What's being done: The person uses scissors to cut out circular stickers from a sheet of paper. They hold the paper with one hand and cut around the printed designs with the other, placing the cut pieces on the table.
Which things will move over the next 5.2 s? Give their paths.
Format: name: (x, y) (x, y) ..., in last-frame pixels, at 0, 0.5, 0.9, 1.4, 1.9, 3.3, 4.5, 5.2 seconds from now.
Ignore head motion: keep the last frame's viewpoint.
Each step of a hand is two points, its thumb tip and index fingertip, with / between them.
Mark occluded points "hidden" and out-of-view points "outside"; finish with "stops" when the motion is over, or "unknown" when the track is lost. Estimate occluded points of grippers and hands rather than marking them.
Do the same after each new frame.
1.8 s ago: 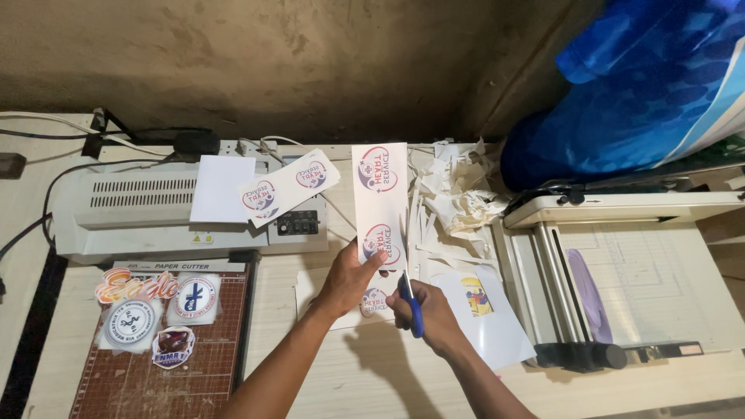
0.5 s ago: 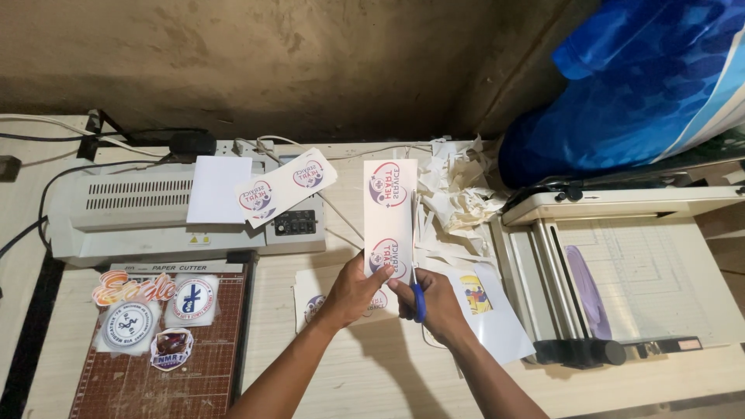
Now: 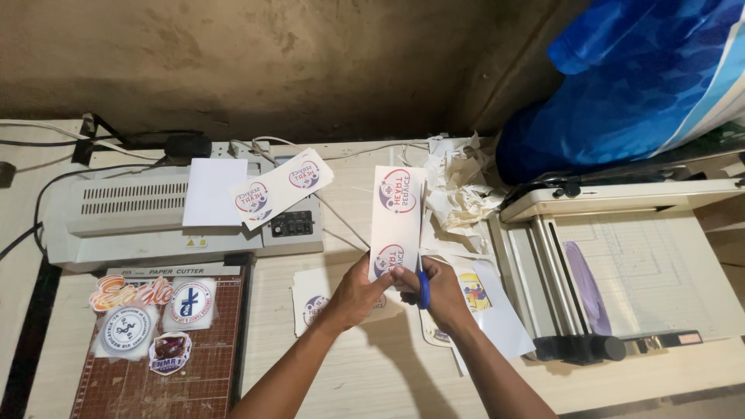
blue-handled scissors: (421, 268) (427, 267) (430, 267) (423, 282) (417, 290) (400, 296) (418, 296) (416, 281)
paper strip with two round logos: (397, 226) (404, 230) (408, 235) (404, 256) (385, 293) (267, 191) (275, 191) (275, 191)
paper strip with two round logos: (340, 299) (340, 299) (340, 299) (340, 299) (340, 299) (340, 299) (341, 292) (353, 271)
left hand: (395, 273)/(395, 260) (403, 275)/(403, 261) (408, 275)/(411, 257) (404, 289)/(406, 273) (354, 256)/(357, 251) (237, 224)/(216, 220) (348, 296)/(355, 289) (337, 267)/(297, 243)
right hand: (397, 269)/(396, 273) (402, 260)/(401, 267) (406, 260)/(407, 271) (405, 278)/(409, 292) (407, 318)/(415, 318) (389, 313)/(390, 317) (410, 295)/(402, 308) (393, 306)/(403, 303)

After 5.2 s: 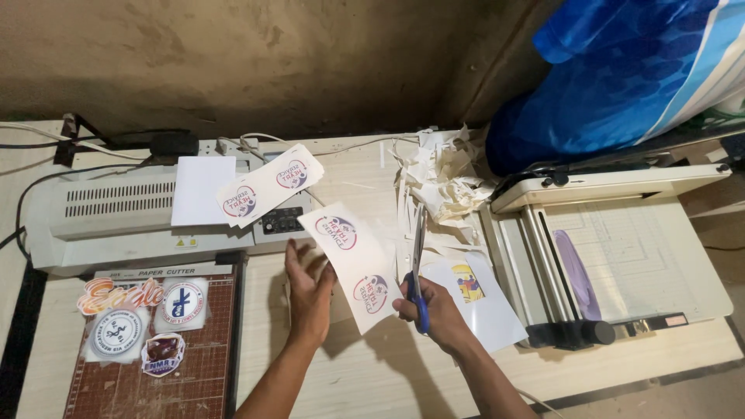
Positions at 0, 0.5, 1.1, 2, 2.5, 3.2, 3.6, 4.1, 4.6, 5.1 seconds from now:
blue-handled scissors: (416, 275) (415, 257) (385, 306) (391, 293) (403, 285) (423, 274) (443, 255) (430, 257) (414, 271) (396, 299)
paper strip with two round logos: (352, 267) (360, 272) (310, 229) (328, 227) (342, 227) (377, 227) (385, 242) (377, 243) (371, 205) (366, 191)
left hand: (335, 264)/(294, 240) (377, 299)/(375, 285) (347, 233)/(348, 220) (364, 235)/(364, 223) (378, 238)/(376, 228) (411, 236)/(406, 229) (402, 258)/(402, 243) (359, 224)/(369, 218) (364, 240)/(361, 227) (363, 232)/(360, 214)
right hand: (393, 301)/(402, 297) (398, 287)/(403, 276) (365, 328)/(369, 325) (372, 310)/(378, 317) (381, 301)/(388, 308) (407, 274)/(412, 286) (429, 262)/(421, 272) (405, 281)/(412, 282) (397, 287)/(398, 289) (378, 319)/(382, 319)

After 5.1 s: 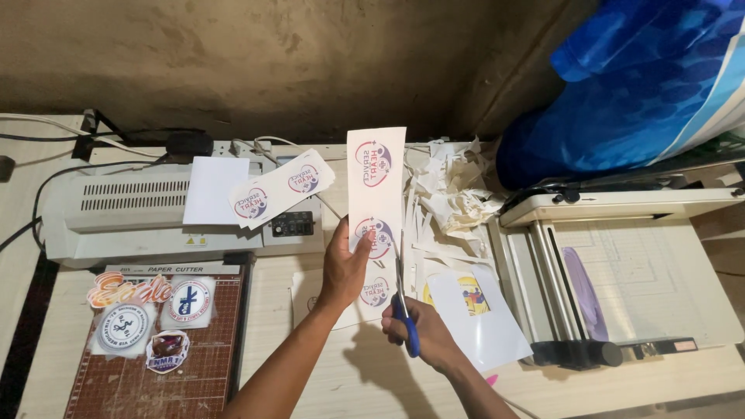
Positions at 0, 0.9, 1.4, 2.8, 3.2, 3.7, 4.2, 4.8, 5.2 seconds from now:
blue-handled scissors: (402, 301) (404, 295) (408, 279) (418, 276) (427, 274) (426, 275) (420, 281) (447, 259) (433, 251)
paper strip with two round logos: (376, 193) (377, 190) (384, 202) (395, 222) (403, 236) (402, 245) (397, 259) (378, 302) (351, 269)
left hand: (373, 233)/(370, 216) (376, 229)/(373, 211) (382, 239)/(376, 220) (391, 260)/(389, 241) (395, 271)/(395, 254) (398, 278)/(395, 259) (393, 287)/(392, 269) (353, 294)/(368, 289) (393, 294)/(394, 276)
right hand: (383, 321)/(387, 321) (386, 310)/(393, 317) (388, 297)/(392, 303) (393, 280)/(399, 292) (400, 270)/(399, 280) (403, 270)/(402, 278) (399, 281)/(404, 296) (424, 279)/(427, 276) (409, 268)/(412, 269)

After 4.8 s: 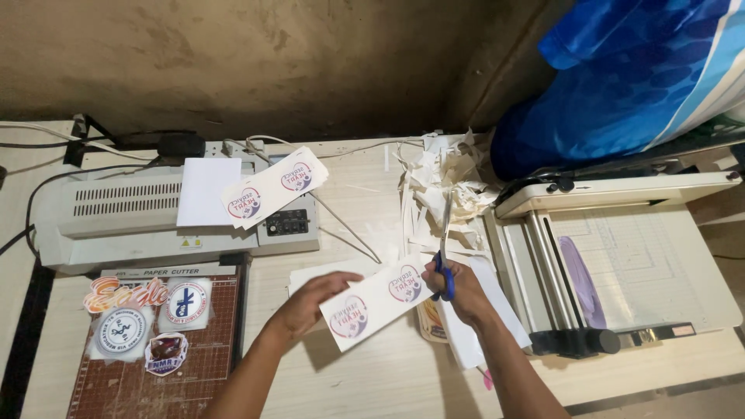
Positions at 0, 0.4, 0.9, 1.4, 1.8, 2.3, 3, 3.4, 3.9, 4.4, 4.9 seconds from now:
blue-handled scissors: (443, 255) (429, 248) (388, 300) (382, 296) (384, 295) (397, 285) (416, 279) (424, 264) (384, 309) (383, 302) (386, 300)
paper strip with two round logos: (376, 301) (348, 269) (303, 246) (309, 247) (313, 246) (334, 249) (357, 237) (373, 244) (334, 208) (338, 208) (343, 206)
left hand: (351, 294)/(365, 289) (390, 293)/(391, 275) (353, 239)/(354, 237) (361, 243)/(361, 242) (365, 242)/(365, 243) (383, 253)/(381, 248) (396, 254)/(394, 247) (385, 281)/(389, 270) (342, 244)/(343, 229) (349, 244)/(352, 232) (352, 243)/(354, 229)
right hand: (422, 276)/(425, 273) (405, 266)/(408, 267) (370, 325)/(375, 326) (364, 317)/(370, 320) (367, 313)/(374, 320) (377, 301)/(383, 309) (400, 289)/(404, 300) (400, 283)/(406, 283) (369, 332)/(374, 334) (367, 326)/(373, 328) (368, 319)/(379, 328)

